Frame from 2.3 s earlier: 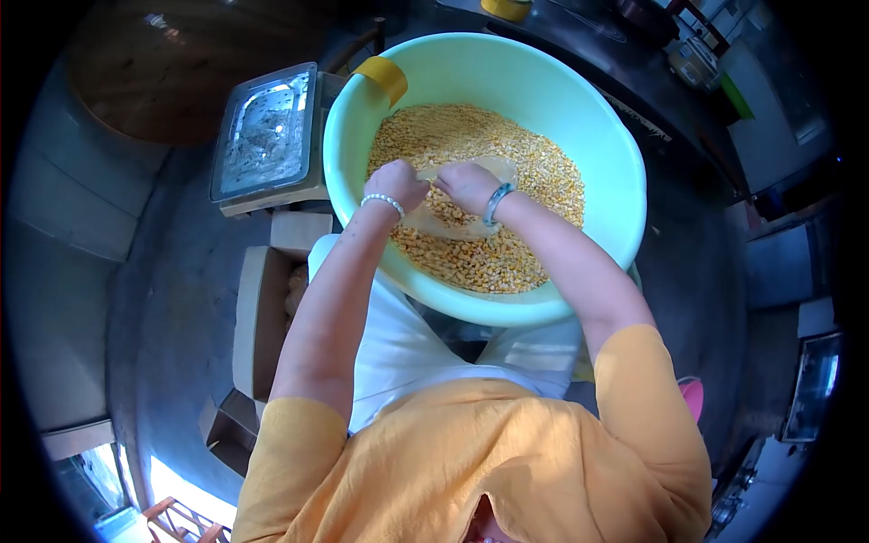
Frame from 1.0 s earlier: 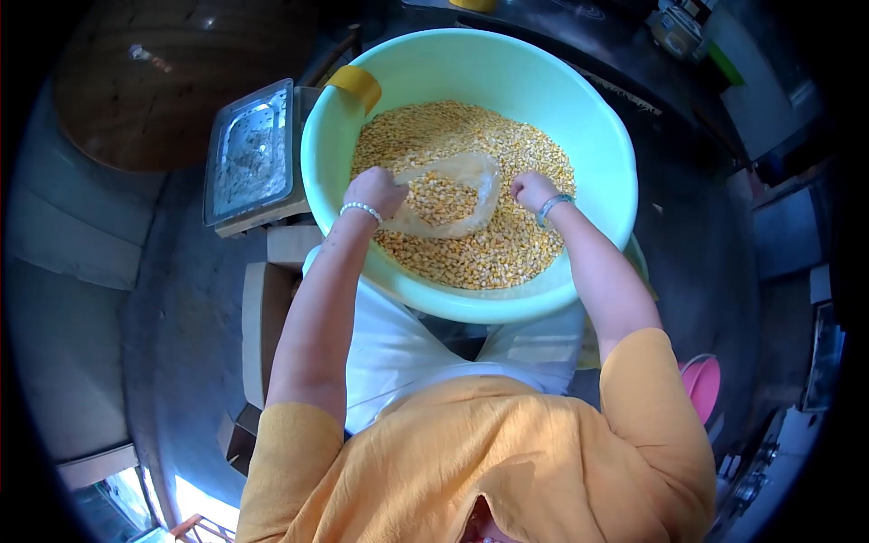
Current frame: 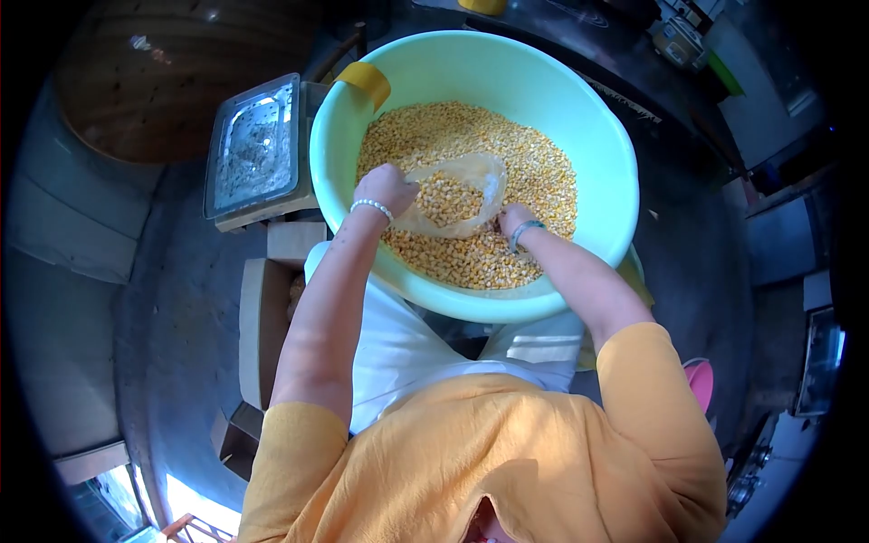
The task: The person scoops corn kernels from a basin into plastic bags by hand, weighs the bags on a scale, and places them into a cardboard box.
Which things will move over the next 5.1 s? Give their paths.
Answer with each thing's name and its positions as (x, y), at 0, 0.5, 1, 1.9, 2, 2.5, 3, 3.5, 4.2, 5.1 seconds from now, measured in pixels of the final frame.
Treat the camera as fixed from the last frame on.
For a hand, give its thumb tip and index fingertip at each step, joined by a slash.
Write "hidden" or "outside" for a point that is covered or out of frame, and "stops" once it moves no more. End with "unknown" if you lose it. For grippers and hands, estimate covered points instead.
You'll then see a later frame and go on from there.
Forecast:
left hand: (413, 185)/(398, 191) (414, 177)/(399, 186) (414, 165)/(407, 179) (420, 171)/(405, 181) (420, 172)/(405, 182) (420, 175)/(406, 185) (419, 174)/(405, 182) (419, 171)/(404, 181) (410, 184)/(402, 183) (423, 170)/(418, 173)
right hand: (495, 217)/(503, 218) (506, 173)/(505, 184) (434, 172)/(439, 181) (457, 253)/(457, 253) (453, 265)/(457, 258) (447, 270)/(453, 267) (444, 184)/(455, 188) (483, 155)/(485, 142) (489, 170)/(492, 175) (514, 182)/(514, 184)

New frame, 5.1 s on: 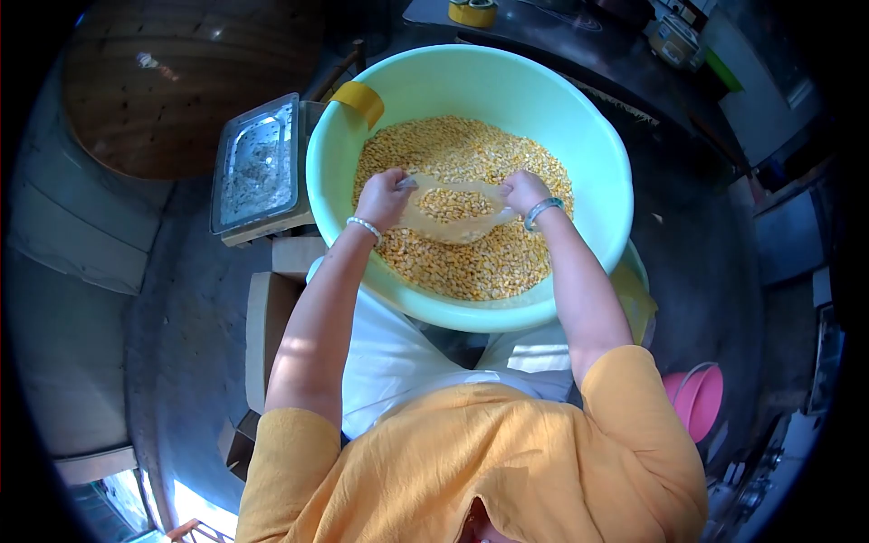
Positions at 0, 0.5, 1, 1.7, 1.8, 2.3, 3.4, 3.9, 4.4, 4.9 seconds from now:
clear plastic bag of corn kernels: (454, 209) (454, 200) (414, 123) (250, 156) (250, 156) (244, 163) (255, 163) stops
left hand: (414, 185)/(409, 188) (413, 182)/(413, 190) (318, 116)/(332, 119) (197, 180)/(208, 173) (202, 179)/(211, 173) (210, 171)/(200, 160) (405, 233)/(392, 232) (410, 272)/(402, 259) (422, 237)/(419, 228) (424, 233)/(422, 226)
right hand: (506, 193)/(506, 195) (507, 163)/(499, 161) (435, 49)/(434, 60) (246, 94)/(248, 95) (242, 94)/(244, 94) (237, 124)/(229, 128) (442, 237)/(435, 234) (447, 266)/(437, 257) (437, 245)/(431, 231) (440, 239)/(441, 233)

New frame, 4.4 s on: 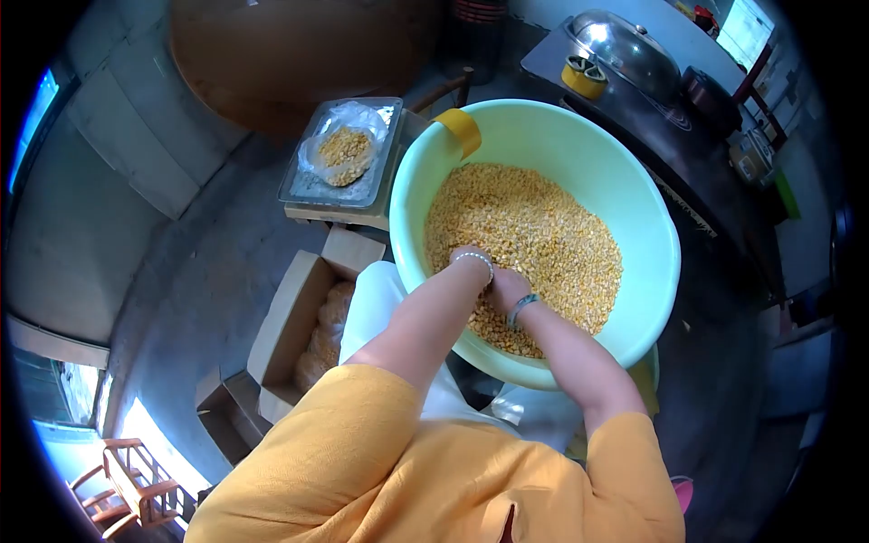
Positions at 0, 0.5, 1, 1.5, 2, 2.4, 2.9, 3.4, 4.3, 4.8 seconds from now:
left hand: (477, 277)/(476, 268) (480, 274)/(480, 267) (488, 277)/(485, 267) (495, 276)/(495, 269) (495, 277)/(494, 269) (497, 274)/(494, 268) (501, 281)/(499, 272) (501, 275)/(500, 266) (365, 138)/(364, 140) (362, 144)/(345, 137)
right hand: (488, 289)/(487, 275) (493, 285)/(495, 280) (500, 284)/(500, 282) (514, 279)/(509, 276) (514, 280)/(508, 277) (513, 280)/(506, 276) (504, 283)/(506, 277) (512, 260)/(510, 250) (503, 279)/(507, 280) (502, 276)/(510, 281)

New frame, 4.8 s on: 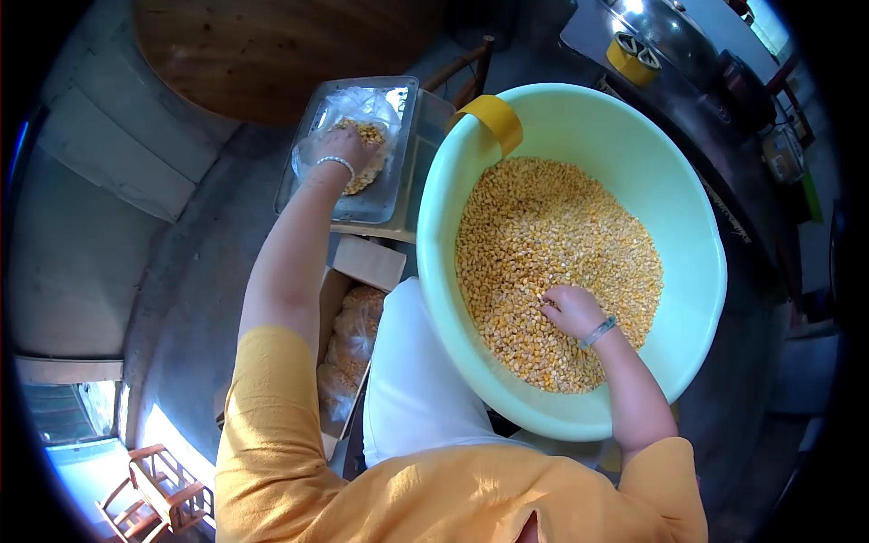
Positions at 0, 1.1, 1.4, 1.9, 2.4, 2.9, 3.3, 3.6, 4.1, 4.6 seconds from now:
left hand: (371, 142)/(350, 132) (383, 133)/(378, 158) (520, 247)/(502, 262) (525, 309)/(521, 301) (516, 325)/(517, 315) (517, 319)/(524, 314) (536, 309)/(534, 307) (537, 308)/(532, 302) (521, 328)/(525, 317) (541, 304)/(532, 288)
right hand: (544, 307)/(551, 310) (545, 308)/(550, 308) (545, 309)/(547, 308) (553, 306)/(545, 302) (546, 310)/(547, 305) (546, 315)/(540, 310) (554, 298)/(545, 294) (549, 298)/(543, 291) (541, 316)/(534, 308) (545, 307)/(540, 298)

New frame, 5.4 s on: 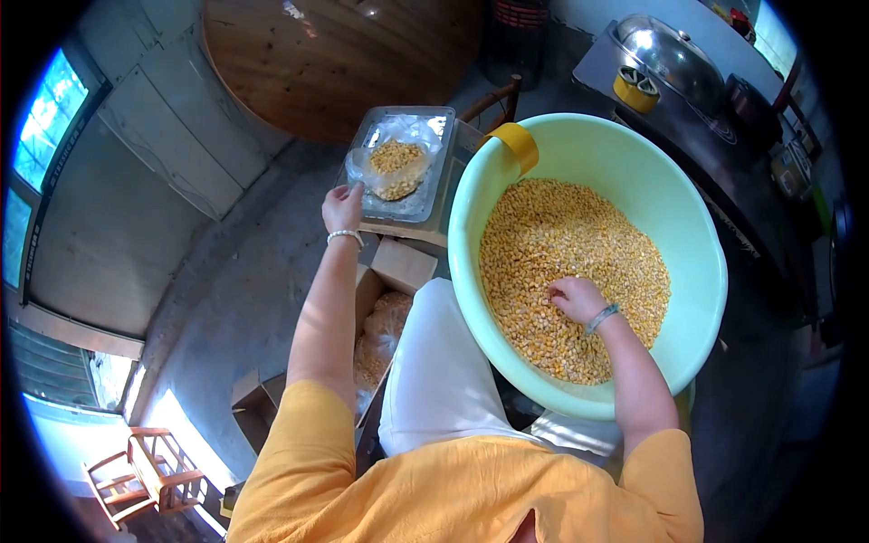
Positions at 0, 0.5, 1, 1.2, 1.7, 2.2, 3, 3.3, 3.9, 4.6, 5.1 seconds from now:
clear plastic bag of corn kernels: (394, 164) (395, 166) (398, 166) (404, 170) (408, 165) (402, 153) (543, 159) (592, 280) (560, 288) (557, 294) (556, 296)
left hand: (359, 184)/(349, 189) (361, 165)/(352, 186) (370, 147)/(371, 149) (388, 145)/(387, 149) (408, 132)/(404, 141) (389, 90)/(395, 96) (519, 51)/(524, 62) (597, 196)/(603, 199) (547, 229)/(545, 226) (553, 223)/(557, 230) (576, 238)/(565, 237)
right hand: (555, 299)/(551, 293) (554, 299)/(552, 296) (554, 300)/(552, 296) (554, 300)/(552, 296) (554, 300)/(552, 298) (556, 298)/(552, 294) (599, 250)/(607, 228) (605, 270)/(615, 213) (590, 252)/(576, 250) (601, 244)/(588, 252) (581, 253)/(572, 262)

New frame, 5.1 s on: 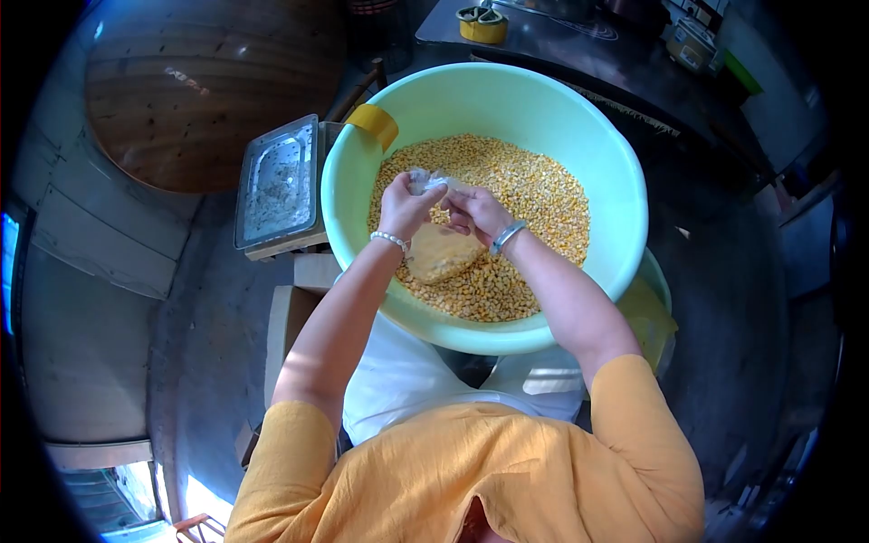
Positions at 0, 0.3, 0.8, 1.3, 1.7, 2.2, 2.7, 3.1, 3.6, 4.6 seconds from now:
left hand: (436, 182)/(428, 185) (424, 178)/(424, 186) (450, 180)/(446, 175) (457, 177)/(454, 179) (469, 177)/(464, 175) (450, 197)/(445, 186) (466, 218)/(463, 215) (454, 202)/(454, 201) (455, 206)/(463, 205) (421, 214)/(415, 213)
right hand: (450, 194)/(445, 206) (452, 191)/(442, 200) (474, 180)/(468, 188) (460, 189)/(459, 200) (459, 212)/(460, 216) (464, 183)/(466, 206) (470, 186)/(461, 202) (465, 204)/(460, 205) (453, 206)/(461, 205) (476, 223)/(476, 222)

